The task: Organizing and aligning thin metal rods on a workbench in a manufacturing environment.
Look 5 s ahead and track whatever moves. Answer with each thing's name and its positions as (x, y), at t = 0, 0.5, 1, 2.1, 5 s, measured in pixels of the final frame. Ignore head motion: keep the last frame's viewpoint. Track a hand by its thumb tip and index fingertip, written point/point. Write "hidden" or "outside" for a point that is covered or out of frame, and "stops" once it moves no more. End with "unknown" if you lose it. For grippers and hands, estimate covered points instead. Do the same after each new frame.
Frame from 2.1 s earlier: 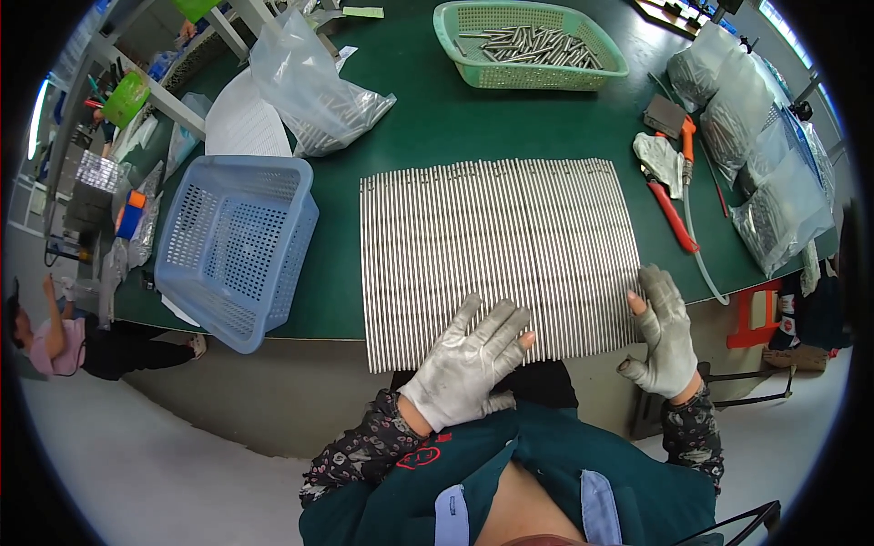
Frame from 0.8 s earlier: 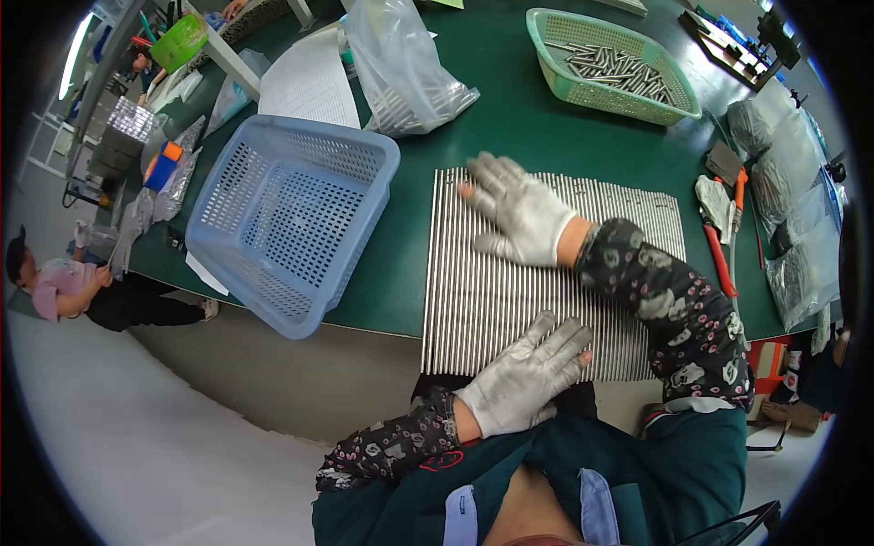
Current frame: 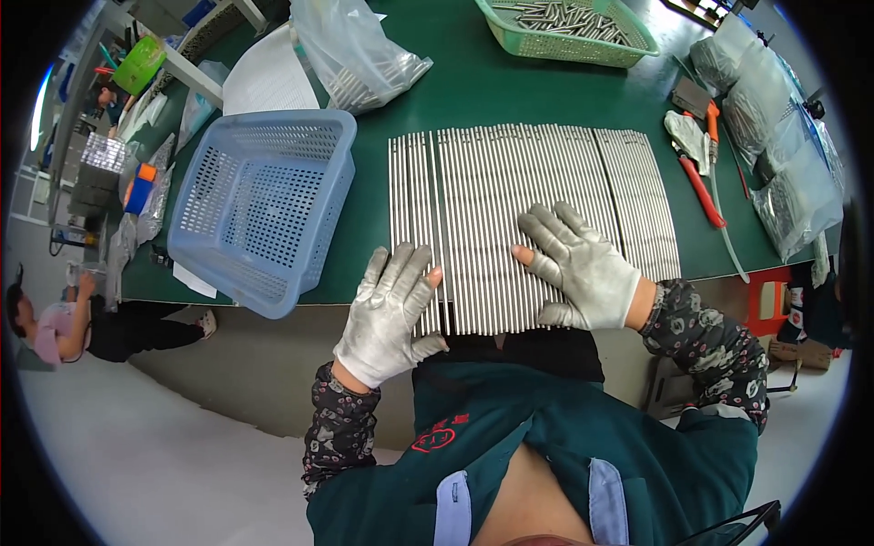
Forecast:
left hand: (453, 346)/(442, 265) (389, 284)/(383, 206) (380, 260)/(375, 193) unknown
right hand: (536, 323)/(518, 243) (548, 298)/(539, 205) (558, 333)/(554, 246) (665, 267)/(657, 258) (640, 286)/(620, 269)

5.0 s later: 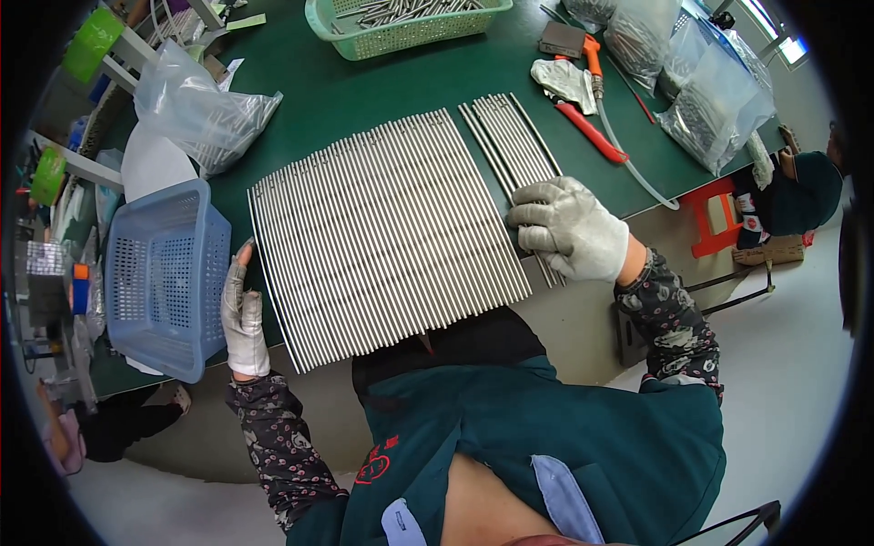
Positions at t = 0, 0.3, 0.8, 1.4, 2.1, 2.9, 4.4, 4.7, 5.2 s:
row of long thin metal rods: (407, 229) (405, 231) (404, 233) (405, 233) (406, 233) (401, 236) (392, 234) stops
right hand: (545, 251)/(516, 240) (535, 255)/(506, 240) (528, 255)/(498, 244) (515, 263)/(488, 248) (505, 257)/(474, 252) (499, 261)/(455, 258) (467, 267)/(414, 262) (462, 269)/(413, 264) (446, 270)/(399, 264)

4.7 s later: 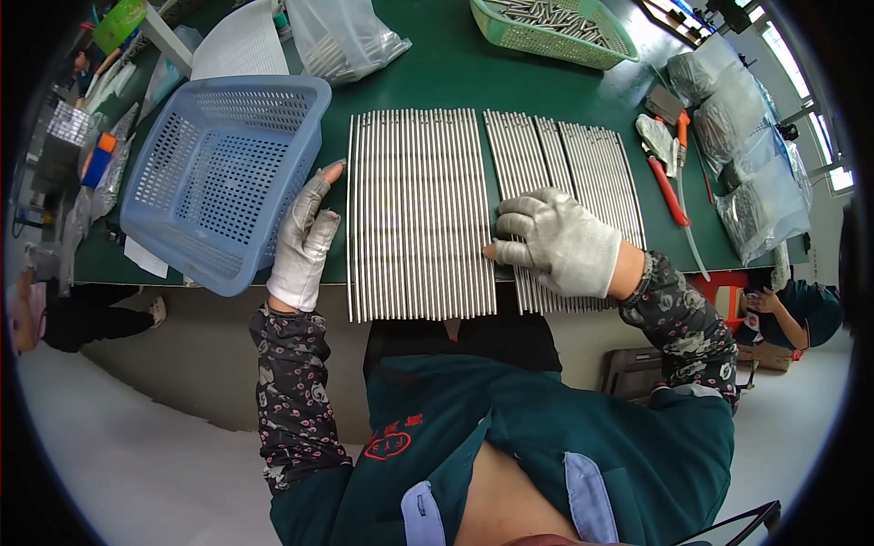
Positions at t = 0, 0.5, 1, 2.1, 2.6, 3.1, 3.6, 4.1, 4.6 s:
row of long thin metal rods: (493, 212) (492, 210) (490, 209) (488, 210) (485, 205) (482, 205) stops
left hand: (335, 217)/(334, 168) (335, 217)/(336, 168) (338, 213)/(337, 168) (343, 213)/(343, 165) (345, 211)/(343, 164) (347, 211)/(346, 166) stops
right hand: (535, 268)/(493, 248) (522, 263)/(481, 244) (514, 260)/(471, 241) (484, 252)/(450, 240) (467, 253)/(427, 243) (452, 253)/(413, 240) (446, 252)/(411, 242) (432, 250)/(392, 239) (408, 254)/(369, 240)

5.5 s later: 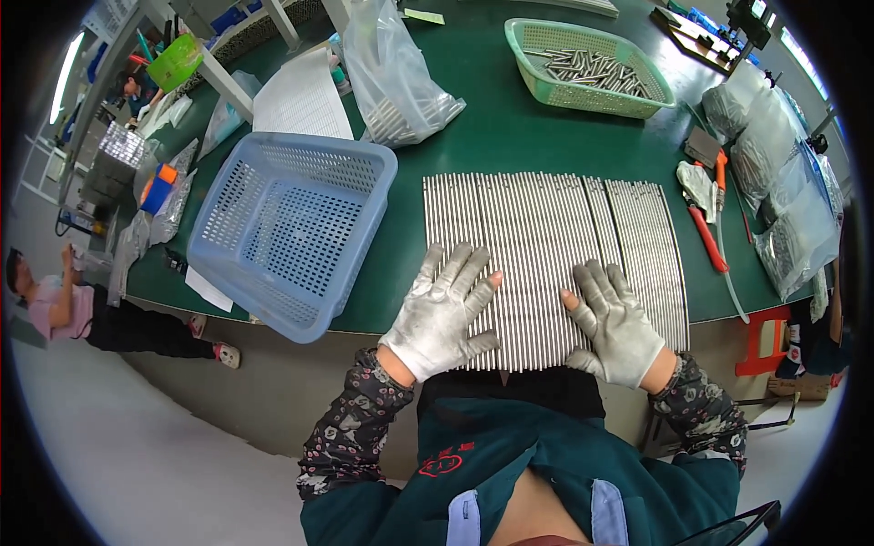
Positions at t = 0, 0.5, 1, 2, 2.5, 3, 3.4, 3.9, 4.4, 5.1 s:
row of long thin metal rods: (553, 270) (548, 269) (544, 266) (547, 267) (552, 266) (551, 269) (540, 266) (535, 264) stops
left hand: (489, 343)/(496, 275) (466, 351)/(485, 275) (479, 366)/(506, 291) (596, 383)/(613, 314) (605, 380)/(614, 312) (616, 382)/(624, 310) (616, 368)/(619, 304) (629, 353)/(627, 275) (598, 306)/(581, 239) (597, 304)/(580, 237)
right hand: (563, 362)/(566, 292) (537, 373)/(533, 305) (593, 323)/(610, 262) (616, 382)/(626, 310) (620, 380)/(633, 305) (628, 376)/(638, 307) (623, 367)/(633, 300) (638, 288)/(638, 226) (629, 272)/(631, 221) (627, 271)/(630, 219)

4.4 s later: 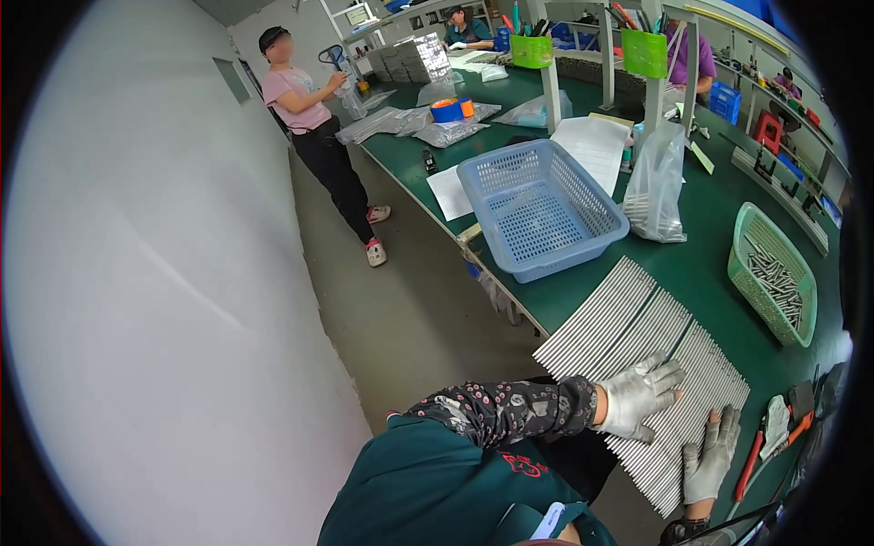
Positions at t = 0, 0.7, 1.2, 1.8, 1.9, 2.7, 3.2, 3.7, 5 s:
left hand: (649, 442)/(680, 388) (650, 440)/(681, 387) (652, 440)/(680, 384) (648, 429)/(687, 380) (641, 426)/(682, 382) (601, 479)/(660, 467) (628, 423)/(682, 387) (583, 343)/(607, 298) (581, 349)/(607, 275)

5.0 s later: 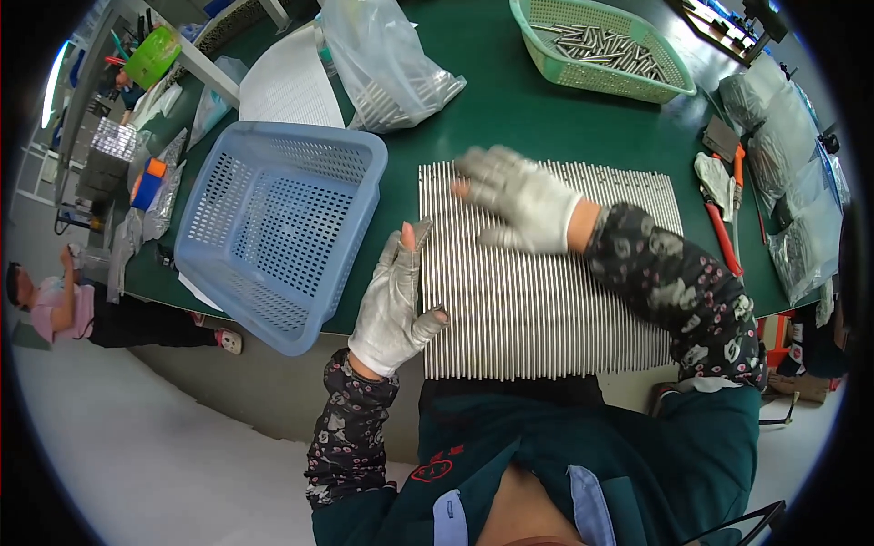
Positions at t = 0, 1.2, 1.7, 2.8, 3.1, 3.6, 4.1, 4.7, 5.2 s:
row of long thin metal rods: (553, 268) (547, 263) (551, 263) (557, 261) (557, 261) (557, 261) (557, 261) (564, 262) (580, 263)
left hand: (457, 328)/(406, 219) (417, 322)/(370, 208) (411, 303)/(394, 201) (399, 280)/(396, 195) (390, 275)/(383, 195) (380, 267)/(371, 193) (387, 266)/(376, 194) (499, 294)/(489, 200) (487, 329)/(494, 254)
right hand: (477, 244)/(455, 181) (473, 366)/(427, 307) (510, 367)/(480, 304) (551, 405)/(537, 372) (569, 398)/(558, 363) (604, 388)/(594, 357) (626, 384)/(618, 354) (689, 352)/(679, 329) (706, 141)/(714, 107)

